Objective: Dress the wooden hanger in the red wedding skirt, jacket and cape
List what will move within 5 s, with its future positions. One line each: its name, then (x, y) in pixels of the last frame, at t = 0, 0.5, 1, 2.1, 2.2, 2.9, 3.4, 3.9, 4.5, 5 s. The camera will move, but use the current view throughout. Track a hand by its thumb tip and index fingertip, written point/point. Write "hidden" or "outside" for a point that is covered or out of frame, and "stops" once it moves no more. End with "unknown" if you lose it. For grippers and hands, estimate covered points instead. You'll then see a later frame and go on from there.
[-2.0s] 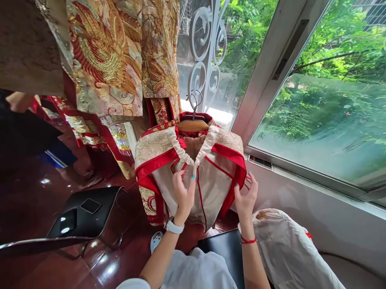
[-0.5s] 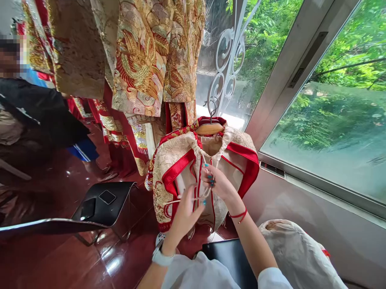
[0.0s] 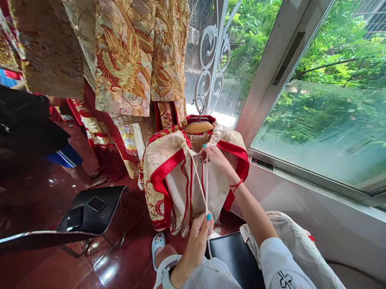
left hand: (210, 213)/(208, 230) (206, 212)/(204, 229) (198, 203)/(204, 201) (189, 192)/(193, 182) (195, 179)/(198, 164) (205, 156)/(208, 153) (140, 195)/(139, 194) (103, 203)/(102, 208) (204, 165)/(202, 160) (189, 149)/(182, 158)
right hand: (198, 146)/(201, 155) (209, 153)/(204, 157) (201, 167)/(195, 170) (208, 171)/(200, 177) (207, 170)/(202, 174) (208, 166)/(204, 166) (218, 165)/(219, 170) (235, 154)/(236, 158) (206, 157)/(206, 157) (219, 153)/(214, 151)

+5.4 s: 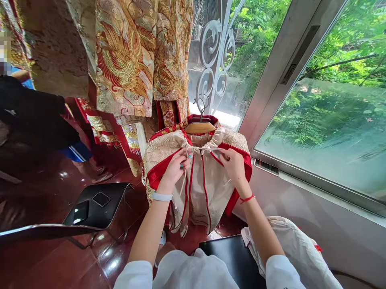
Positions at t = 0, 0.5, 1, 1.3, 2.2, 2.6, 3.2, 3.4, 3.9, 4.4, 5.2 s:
cream drawstring skirt with red trim: (198, 175) (198, 173) (196, 174) (198, 176) (196, 177) (198, 177) (197, 177) (197, 178) (198, 176) (193, 175) (188, 176)
left hand: (190, 157)/(191, 154) (199, 151)/(203, 147) (184, 153)/(187, 155) (190, 157)/(190, 159) (187, 166)/(189, 163) (167, 150)/(170, 144) unknown
right hand: (220, 153)/(216, 153) (198, 150)/(195, 153) (224, 139)/(219, 145) (222, 142)/(214, 151) (240, 149)/(234, 148) (254, 142)/(251, 138) (235, 142)/(238, 137) (237, 140)/(240, 139) (244, 144)/(241, 143) (232, 153)/(236, 144) (230, 156)/(236, 147)

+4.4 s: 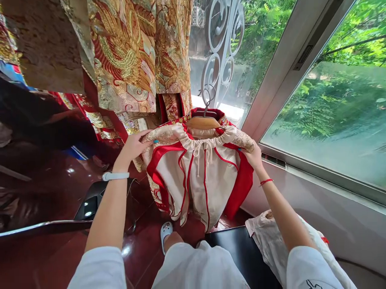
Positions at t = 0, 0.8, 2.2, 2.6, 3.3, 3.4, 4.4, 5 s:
cream drawstring skirt with red trim: (200, 172) (195, 172) (202, 173) (202, 174) (201, 178) (201, 178) (205, 166) (205, 166)
gold embroidered jacket with white lining: (283, 245) (283, 245) (283, 245) (283, 245) (283, 245) (283, 245) (283, 245) (310, 258)
left hand: (157, 140)/(155, 134) (141, 152)/(142, 138) (170, 135)/(172, 124) (169, 138)/(168, 123) stops
right hand: (239, 148)/(243, 138) (237, 152)/(243, 141) (236, 136)/(235, 131) (237, 137)/(235, 132) (237, 138)/(236, 131) (237, 138)/(236, 131) (247, 213)/(250, 196) (343, 268)/(331, 263)

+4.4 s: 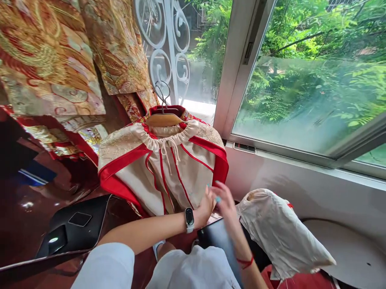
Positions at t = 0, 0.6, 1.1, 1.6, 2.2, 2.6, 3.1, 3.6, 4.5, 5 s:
cream drawstring skirt with red trim: (166, 167) (166, 167) (166, 167) (166, 167) (166, 167) (166, 167) (166, 167) (166, 167) (166, 167) (167, 175)
gold embroidered jacket with white lining: (280, 231) (279, 227) (299, 219) (206, 238) (200, 222) (184, 215) (182, 213) (163, 201) (82, 201) (14, 201)
right hand: (218, 199)/(220, 184) (305, 226)/(298, 224) (315, 247)/(309, 242) (230, 265)/(216, 254) (213, 245)/(205, 216) (198, 219)/(198, 211) (212, 204)/(215, 204) (215, 177)/(215, 170) (206, 142)/(212, 126) (204, 139)/(206, 130)

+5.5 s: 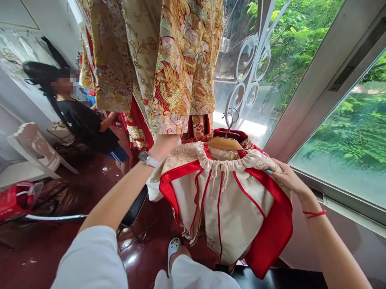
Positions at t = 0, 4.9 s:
cream drawstring skirt with red trim: (226, 201) (240, 210)
gold embroidered jacket with white lining: (156, 183) (188, 180)
left hand: (175, 134)/(182, 130) (188, 163)/(192, 150)

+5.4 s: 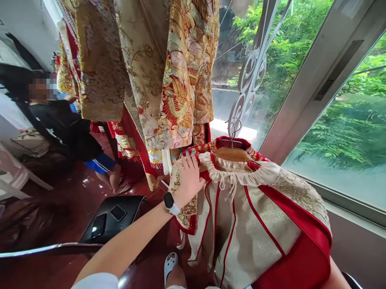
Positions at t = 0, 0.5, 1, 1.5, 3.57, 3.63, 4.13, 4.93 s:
cream drawstring skirt with red trim: (253, 225) (253, 225) (253, 225) (245, 226) (238, 219) (239, 220) (248, 232) (245, 240)
gold embroidered jacket with white lining: (186, 193) (192, 179) (195, 178) (191, 178) (198, 178) (199, 178) (200, 179) (196, 180)
left hand: (200, 176)/(194, 154) (184, 164)/(190, 147) (224, 191)/(234, 175) (272, 191)/(291, 183) (292, 202)/(296, 197) (294, 206)/(299, 198) (279, 190)/(293, 192) (271, 190)/(268, 191)

